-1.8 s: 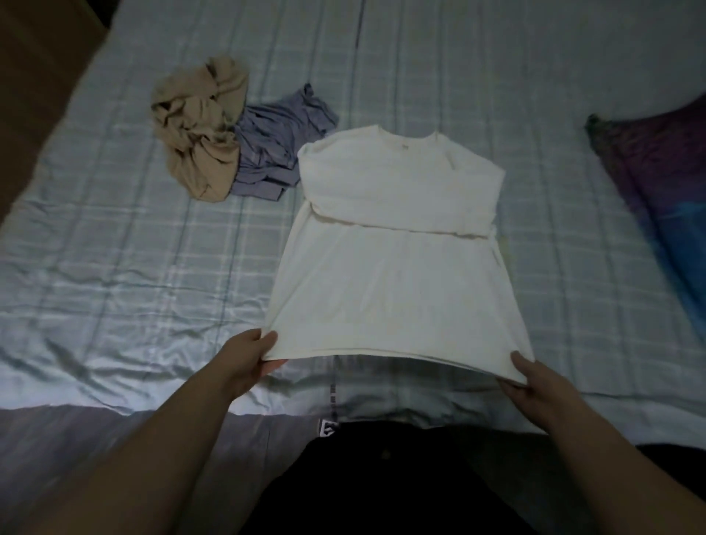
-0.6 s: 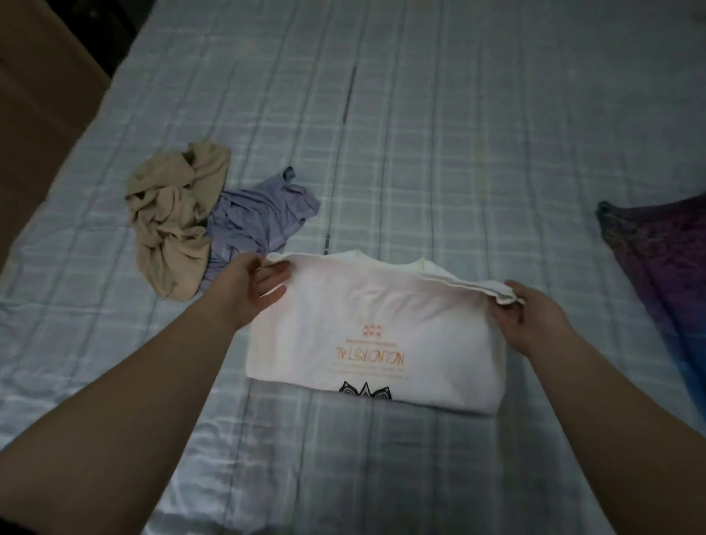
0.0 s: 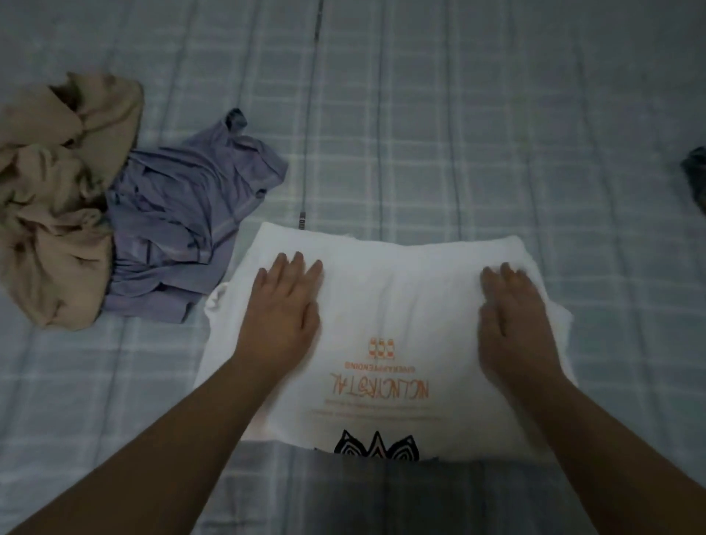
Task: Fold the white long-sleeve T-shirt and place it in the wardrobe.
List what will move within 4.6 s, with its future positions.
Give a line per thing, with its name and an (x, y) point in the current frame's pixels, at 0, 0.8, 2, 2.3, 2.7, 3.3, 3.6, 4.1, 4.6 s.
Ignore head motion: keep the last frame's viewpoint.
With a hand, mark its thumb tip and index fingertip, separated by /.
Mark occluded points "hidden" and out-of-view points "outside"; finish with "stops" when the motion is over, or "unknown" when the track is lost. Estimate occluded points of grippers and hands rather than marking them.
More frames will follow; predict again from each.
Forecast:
white long-sleeve T-shirt with mandala print: (388, 344) (385, 356) (376, 374) (313, 348) (275, 356) (288, 346) (282, 348) (289, 346) (291, 345)
left hand: (309, 301)/(313, 263) (310, 404)/(306, 356) (440, 412)/(449, 349) (249, 399)/(252, 334) (159, 417)/(181, 357) (220, 322)/(207, 323) (197, 296)/(195, 298) (283, 362)/(286, 320) (276, 350)/(280, 307)
right hand: (491, 307)/(489, 275) (472, 417)/(477, 373) (493, 429)/(509, 361) (273, 406)/(309, 319) (198, 393)/(220, 347) (253, 420)/(261, 370) (239, 430)/(246, 379) (311, 362)/(327, 320) (322, 342)/(330, 308)

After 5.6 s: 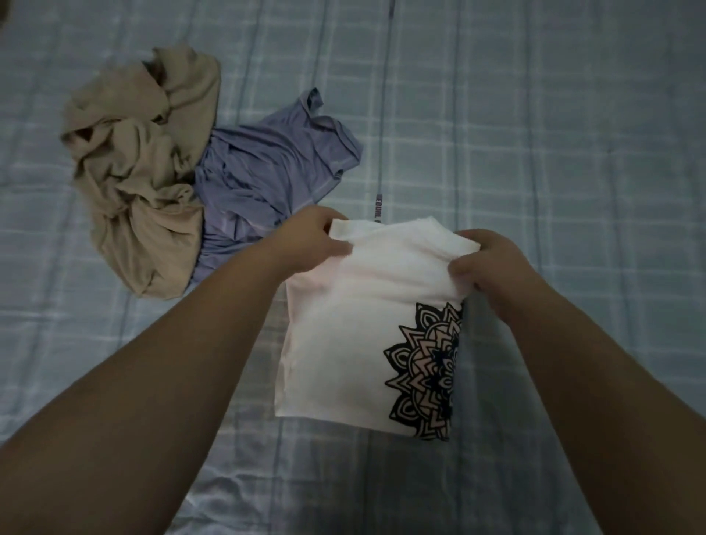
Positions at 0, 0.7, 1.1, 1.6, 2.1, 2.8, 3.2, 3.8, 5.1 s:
white long-sleeve T-shirt with mandala print: (375, 325) (357, 402) (371, 398) (366, 394) (362, 384) (384, 529) hidden hidden hidden
left hand: (351, 248)/(349, 229) (256, 411)/(294, 380) (362, 360)/(369, 318) (352, 405)/(352, 359) (352, 425)/(369, 379) (399, 498)/(389, 408) unknown
right hand: (451, 273)/(444, 243) (429, 449)/(397, 421) (429, 401)/(415, 385) (399, 402)/(399, 353) (385, 449)/(392, 386) (406, 500)/(392, 451) unknown

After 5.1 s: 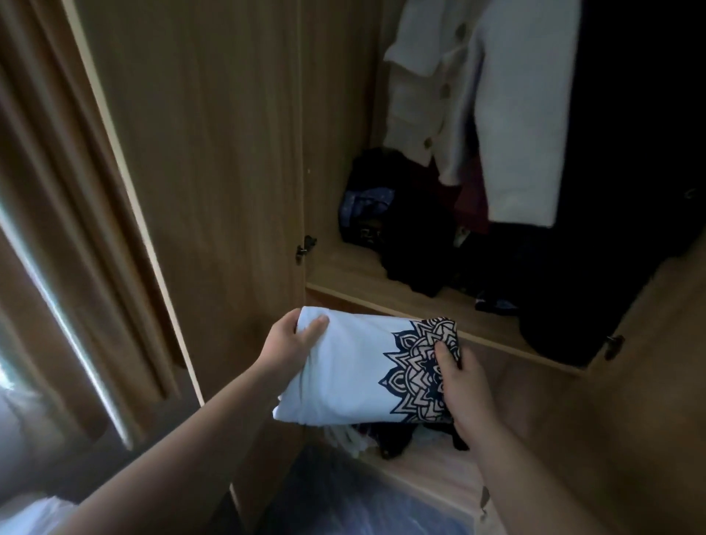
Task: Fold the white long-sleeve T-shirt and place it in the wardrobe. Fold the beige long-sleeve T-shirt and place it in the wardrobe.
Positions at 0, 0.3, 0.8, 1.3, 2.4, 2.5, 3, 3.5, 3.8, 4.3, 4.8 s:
white long-sleeve T-shirt with mandala print: (371, 370) (367, 287) (392, 258) (392, 256) (348, 243) (348, 243) (341, 240) (366, 269) hidden hidden hidden
left hand: (326, 314)/(326, 319) (345, 262)/(346, 268) (377, 245)/(369, 246) (400, 293)/(405, 279) (347, 266)/(353, 256) (348, 266)/(352, 256) (377, 279)/(384, 264) (528, 475)/(559, 448) outside unknown
right hand: (436, 338)/(433, 345) (423, 288)/(421, 295) (435, 272)/(435, 282) (423, 271)/(427, 259) (350, 277)/(361, 255) (350, 277)/(363, 255) (389, 284)/(402, 272) (552, 511)/(587, 484) unknown

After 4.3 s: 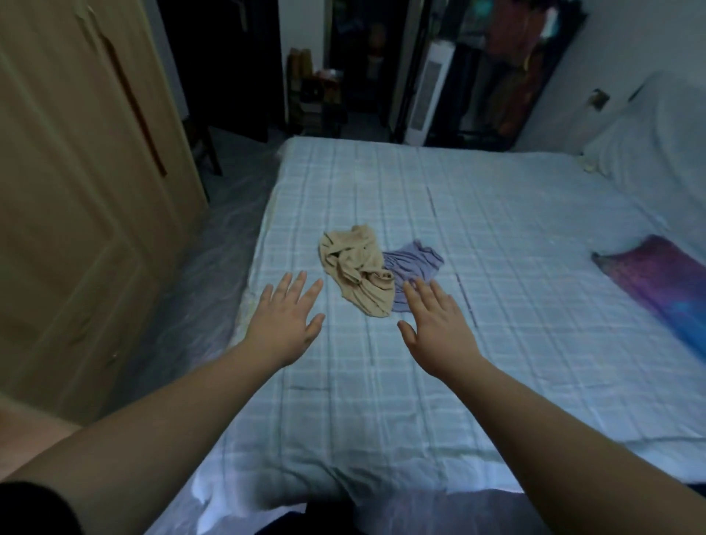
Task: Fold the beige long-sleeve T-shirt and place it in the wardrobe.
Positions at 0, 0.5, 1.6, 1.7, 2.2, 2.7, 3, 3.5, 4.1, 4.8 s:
beige long-sleeve T-shirt: (356, 268) (356, 268) (357, 270) (361, 279) (374, 317) (430, 331) (474, 332) (512, 341) (519, 357) (511, 342)
left hand: (322, 312)/(316, 278) (347, 264)/(342, 251) (341, 302)/(343, 285) (345, 310)/(348, 290) (394, 358)/(392, 331) (395, 296)/(399, 291) (439, 299)/(448, 289) (509, 301)/(506, 283) (580, 289)/(603, 286) (522, 284)/(533, 267)
right hand: (400, 319)/(409, 281) (400, 278)/(409, 256) (386, 308)/(383, 302) (388, 313)/(390, 310) (410, 334)/(411, 347) (465, 289)/(469, 300) (540, 294)/(533, 296) (589, 287)/(584, 296) (587, 326)/(585, 316) (583, 273)/(578, 273)

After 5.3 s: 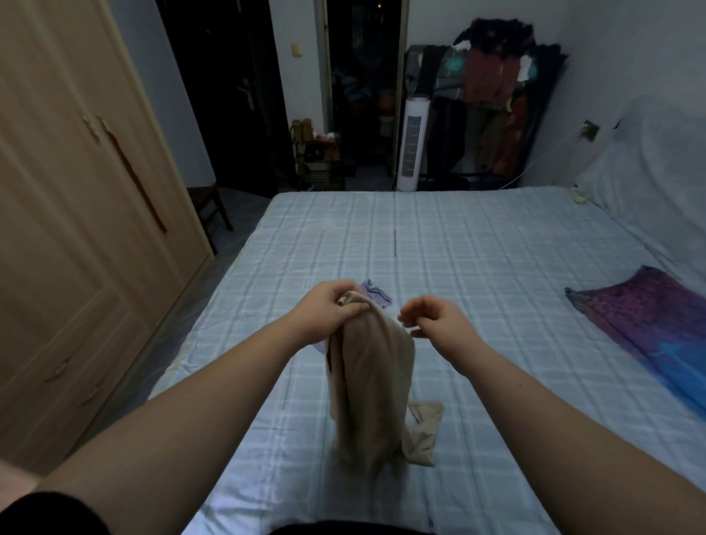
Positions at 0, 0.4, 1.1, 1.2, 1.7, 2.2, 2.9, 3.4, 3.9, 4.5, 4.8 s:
beige long-sleeve T-shirt: (373, 381) (366, 363) (330, 367) (333, 369) (348, 401) (380, 387) (329, 381) (305, 408) (286, 478) (441, 432) (482, 390)
left hand: (366, 305)/(365, 304) (339, 288)/(345, 280) (272, 315)/(276, 296) (255, 328)/(269, 307) (347, 343)/(344, 293) (367, 309)/(382, 307) (267, 298)/(286, 291) (193, 333)/(184, 336) (144, 343)/(156, 351) (319, 291)/(320, 298) (384, 284)/(385, 289)
right hand: (423, 328)/(404, 317) (377, 379)/(376, 359) (364, 342)/(355, 337) (374, 320)/(367, 318) (364, 303)/(351, 305) (424, 369)/(417, 360) (419, 401)/(413, 401) (445, 314)/(453, 336) (450, 347)/(450, 348) (609, 293)/(627, 319) (571, 281)/(582, 296)

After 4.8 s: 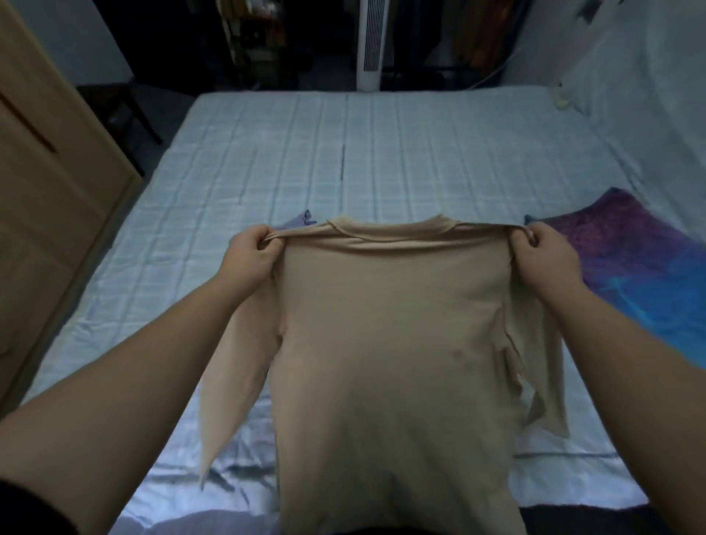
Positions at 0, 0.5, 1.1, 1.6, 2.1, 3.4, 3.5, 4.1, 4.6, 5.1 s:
beige long-sleeve T-shirt: (395, 370) (404, 308) (391, 297) (394, 305) (390, 308) (438, 297) (433, 298) (450, 298) (439, 302) (437, 296)
left hand: (279, 241)/(280, 248) (340, 229)/(336, 235) (344, 236)/(335, 238) (352, 264)/(353, 245) (364, 361)/(365, 341) (552, 314)/(562, 320) (546, 328)/(555, 334) (576, 338)/(581, 339) (564, 350)/(572, 355) (499, 296)/(504, 288)
right hand: (517, 233)/(527, 251) (460, 226)/(468, 239) (442, 235)/(450, 241) (434, 261)/(439, 246) (422, 362)/(420, 341) (568, 335)/(563, 332) (572, 344)/(564, 344) (597, 339)/(598, 340) (610, 350)/(609, 350) (588, 303)/(582, 306)

